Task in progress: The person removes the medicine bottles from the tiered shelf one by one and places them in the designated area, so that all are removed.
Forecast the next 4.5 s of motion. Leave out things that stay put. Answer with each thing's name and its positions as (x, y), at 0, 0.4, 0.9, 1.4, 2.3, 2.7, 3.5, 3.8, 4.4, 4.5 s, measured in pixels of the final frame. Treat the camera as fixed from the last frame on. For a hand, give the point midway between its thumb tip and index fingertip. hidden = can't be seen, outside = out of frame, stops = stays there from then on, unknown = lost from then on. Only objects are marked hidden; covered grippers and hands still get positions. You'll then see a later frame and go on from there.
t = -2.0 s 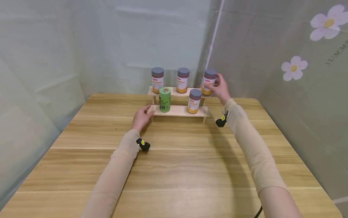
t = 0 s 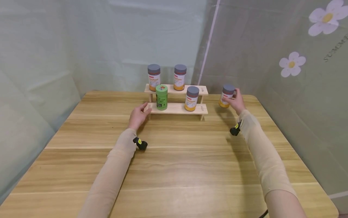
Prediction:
gray-capped white and orange medicine bottle: (227, 96) (233, 100) (239, 102) (243, 103) stops
right hand: (222, 93) (228, 96) (234, 99) (238, 99) (239, 97) (241, 89) (223, 79) (211, 76) (195, 75) (193, 75)

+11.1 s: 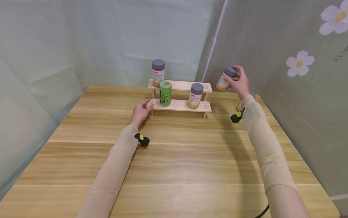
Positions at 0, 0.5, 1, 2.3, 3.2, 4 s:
gray-capped white and orange medicine bottle: (227, 79) (231, 84) (233, 90) (235, 99) stops
right hand: (223, 71) (227, 76) (230, 82) (231, 93) (230, 95) (232, 86)

